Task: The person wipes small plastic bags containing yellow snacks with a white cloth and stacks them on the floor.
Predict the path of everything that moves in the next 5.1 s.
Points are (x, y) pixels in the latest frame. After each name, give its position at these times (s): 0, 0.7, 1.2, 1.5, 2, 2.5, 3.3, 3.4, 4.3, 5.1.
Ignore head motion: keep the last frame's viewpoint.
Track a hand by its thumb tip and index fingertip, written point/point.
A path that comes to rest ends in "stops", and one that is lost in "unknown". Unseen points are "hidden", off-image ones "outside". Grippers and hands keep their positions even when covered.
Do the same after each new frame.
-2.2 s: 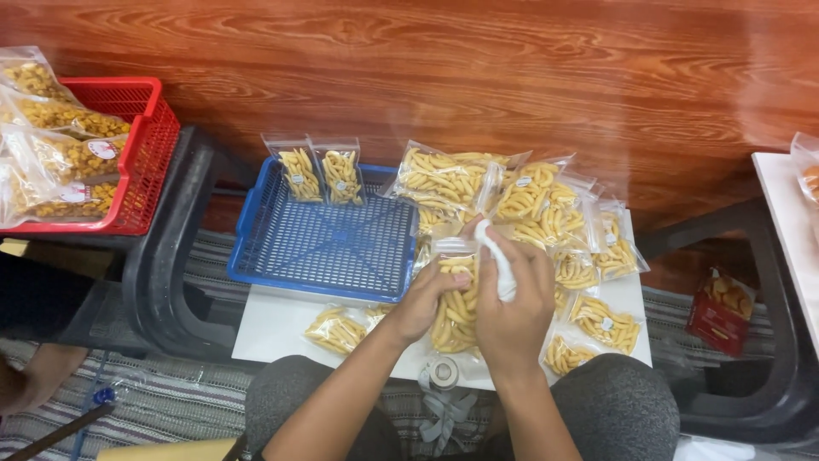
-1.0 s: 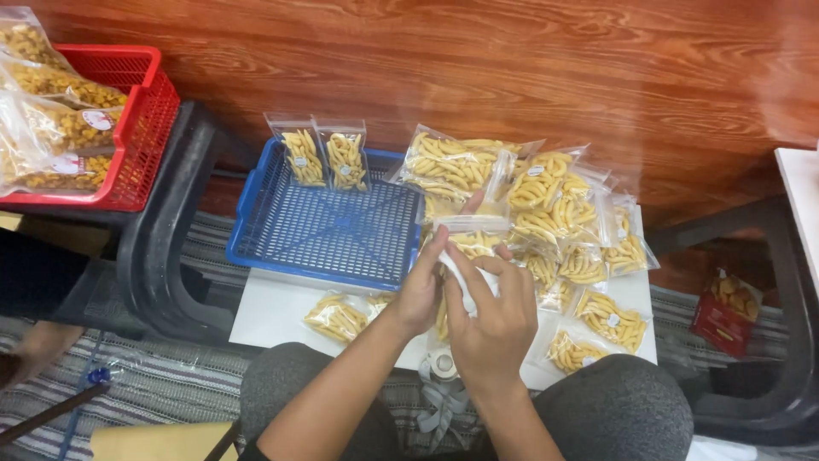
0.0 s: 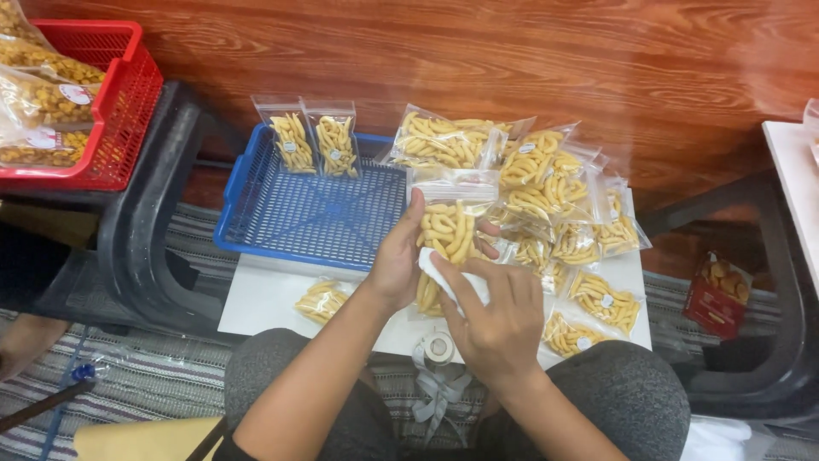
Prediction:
white cloth: (452, 278) (451, 295) (516, 255) (492, 260) (489, 273) (466, 278) (453, 275) (455, 275) (445, 275) (433, 297)
clear bag of yellow snacks: (448, 239) (428, 227) (462, 278) (457, 267) (457, 240) (395, 203) (282, 140) (288, 142) (282, 140) (287, 147)
left hand: (418, 188)/(492, 233) (378, 175)/(459, 207) (439, 219)/(489, 239) (424, 199)/(468, 192) (484, 260)/(420, 178) (434, 230)/(350, 143) (305, 149)/(225, 113) (306, 152)/(229, 119) (305, 162)/(244, 129) (430, 133)/(390, 124)
right hand: (448, 275)/(438, 256) (443, 301)/(432, 282) (503, 245)/(501, 225) (480, 258)/(478, 235) (481, 258)/(479, 232) (458, 264)/(448, 243) (447, 271)/(435, 252) (448, 269)/(435, 252) (438, 274)/(426, 253) (432, 304)/(415, 284)

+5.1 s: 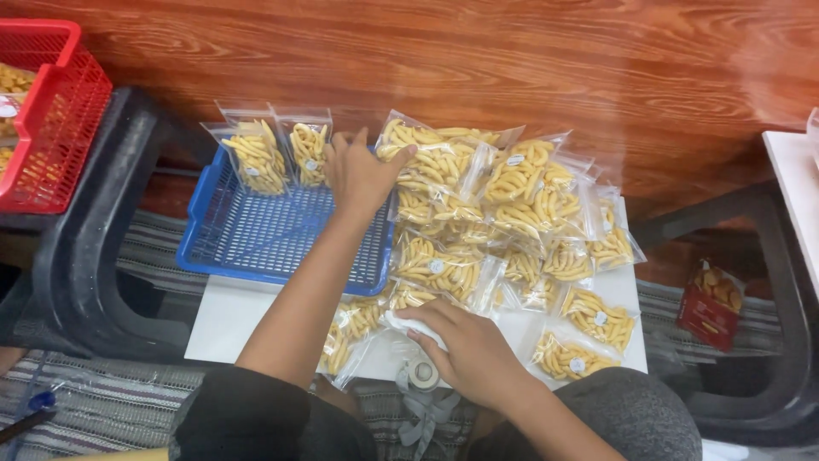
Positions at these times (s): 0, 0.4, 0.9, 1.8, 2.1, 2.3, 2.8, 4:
white cloth: (417, 329) (416, 328) (502, 273) (478, 293) (514, 289) (492, 292) (485, 287) (511, 283)
clear bag of yellow snacks: (433, 156) (406, 150) (450, 186) (429, 273) (445, 301) (454, 310) (447, 320) (449, 336)
left hand: (414, 147)/(371, 136) (385, 136)/(367, 139) (431, 201)/(416, 182) (442, 291)/(446, 254) (466, 324)/(465, 275) (437, 296)/(467, 279) (413, 291)/(485, 286) (410, 328)/(474, 282)
right hand: (415, 338)/(397, 315) (418, 339)/(399, 315) (500, 267)/(488, 241) (454, 303)/(475, 244) (498, 288)/(522, 247) (487, 287)/(481, 265) (476, 300)/(473, 272) (503, 289)/(490, 262)

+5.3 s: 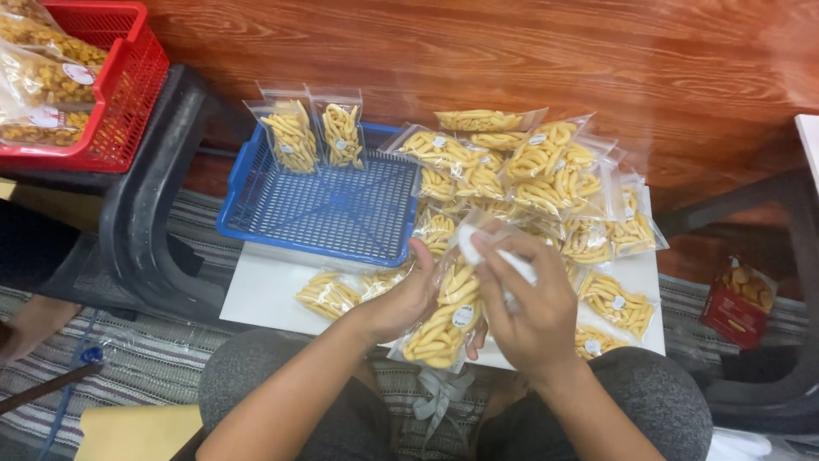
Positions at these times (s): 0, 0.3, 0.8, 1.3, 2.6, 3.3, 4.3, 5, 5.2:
white cloth: (496, 260) (489, 260) (469, 279) (448, 289) (475, 260) (489, 266) (523, 242) (517, 272) (521, 271)
clear bag of yellow snacks: (452, 302) (450, 297) (449, 283) (448, 249) (436, 191) (443, 199) (469, 241) (452, 243) (454, 250)
left hand: (419, 242)/(474, 244) (395, 237)/(470, 237) (384, 207)/(482, 212) (406, 214)/(473, 210) (399, 145)/(463, 153) (398, 149)/(486, 148) (448, 201)/(506, 209) (434, 191)/(507, 193) (438, 199)/(503, 212)
right hand: (483, 262)/(471, 241) (479, 256)/(467, 237) (461, 277)/(447, 264) (443, 285)/(422, 270) (471, 255)/(466, 235) (480, 261)/(481, 238) (518, 235)/(516, 215) (509, 271)/(491, 258) (514, 264)/(502, 251)

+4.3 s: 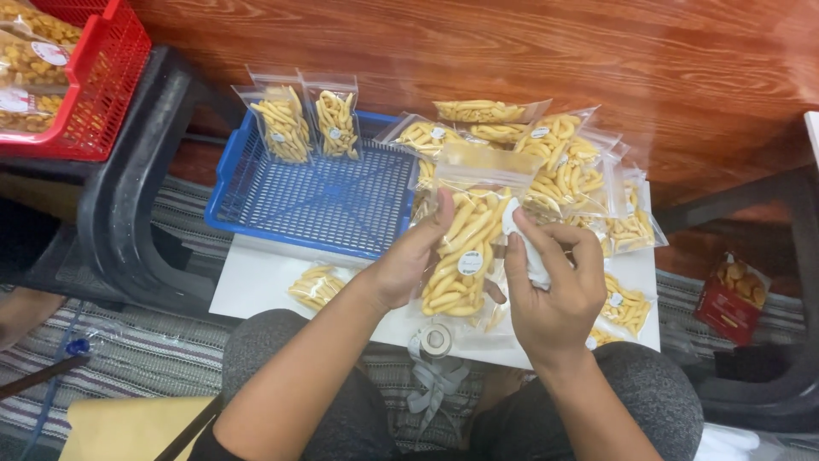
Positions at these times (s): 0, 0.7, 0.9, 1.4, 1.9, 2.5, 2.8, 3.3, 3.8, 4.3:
white cloth: (525, 242) (518, 273) (521, 271) (515, 270) (526, 276) (538, 247) (516, 258) (546, 244) (531, 248) (470, 280)
clear bag of yellow snacks: (468, 239) (451, 242) (453, 249) (450, 239) (453, 248) (460, 268) (456, 268) (467, 279) (454, 272) (452, 253)
left hand: (448, 198)/(508, 206) (434, 187)/(508, 190) (437, 195)/(504, 210) (440, 187)/(512, 212) (432, 203)/(493, 226) (452, 209)/(506, 245) (450, 217)/(505, 257) (473, 227)/(521, 269) (448, 214)/(507, 244) (443, 185)/(505, 182)
right hand: (520, 234)/(518, 214) (509, 271)/(491, 258) (514, 264)/(503, 250) (509, 263)/(497, 251) (513, 256)/(502, 249) (524, 240)/(517, 223) (500, 256)/(497, 240) (537, 234)/(535, 214) (522, 240)/(522, 220) (450, 282)/(450, 262)

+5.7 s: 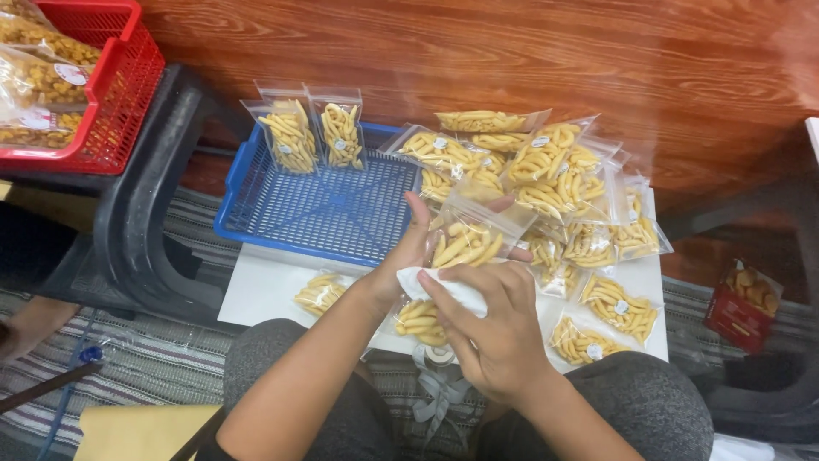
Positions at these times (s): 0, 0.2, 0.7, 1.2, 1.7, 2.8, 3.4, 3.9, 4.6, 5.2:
white cloth: (443, 289) (494, 244) (460, 261) (461, 264) (462, 263) (502, 258) (516, 247) (439, 289) (452, 261) (481, 242)
clear bag of yellow snacks: (458, 264) (457, 275) (445, 250) (444, 244) (445, 244) (457, 201) (426, 197) (438, 204) (446, 202) (470, 220)
left hand: (413, 188)/(514, 207) (421, 189)/(514, 200) (448, 207)/(484, 166) (444, 205)/(508, 226) (443, 198)/(495, 226) (418, 189)/(413, 158) (439, 200)/(429, 190) (412, 190)/(473, 195) (382, 184)/(455, 178) (427, 197)/(481, 202)
right hand: (445, 311)/(425, 277) (504, 263)/(481, 229) (473, 268)/(463, 252) (465, 272)/(457, 255) (454, 279)/(456, 253) (481, 274)/(508, 235) (513, 259)/(530, 224) (450, 302)/(419, 275) (464, 274)/(433, 249) (488, 258)/(462, 226)

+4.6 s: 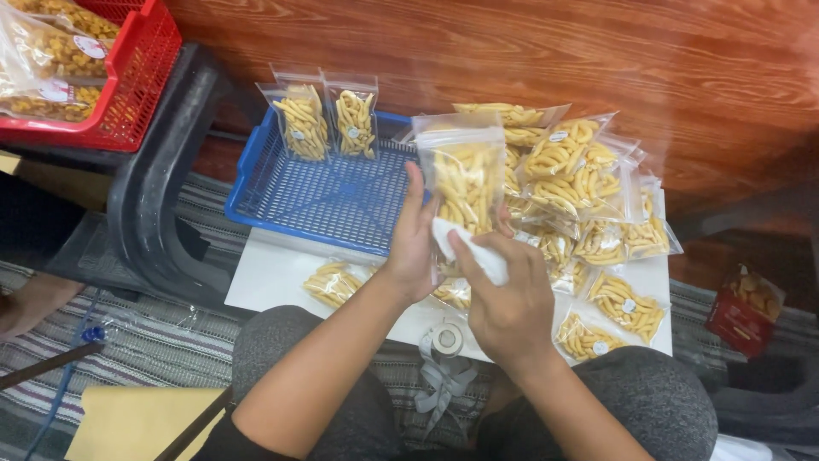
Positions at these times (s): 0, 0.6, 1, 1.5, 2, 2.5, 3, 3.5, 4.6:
white cloth: (470, 251) (501, 232) (492, 248) (517, 243) (524, 249) (516, 250) (512, 257) (500, 266) (514, 247)
clear bag of yellow snacks: (463, 192) (488, 211) (478, 198) (474, 199) (476, 199) (467, 198) (462, 194) (460, 197) (470, 200)
left hand: (401, 172)/(472, 170) (448, 186)/(498, 194) (432, 175)/(496, 171) (489, 244)/(485, 186) (503, 257)/(495, 195) (488, 244)/(495, 195) (478, 237)/(507, 195) (461, 241)/(472, 192) (470, 245)/(480, 182)
right hand: (481, 264)/(451, 238) (508, 248)/(483, 215) (503, 262)/(476, 238) (507, 253)/(505, 222) (518, 258)/(515, 222) (502, 261)/(507, 226) (501, 264)/(500, 232) (499, 273)/(494, 242) (512, 255)/(510, 218)

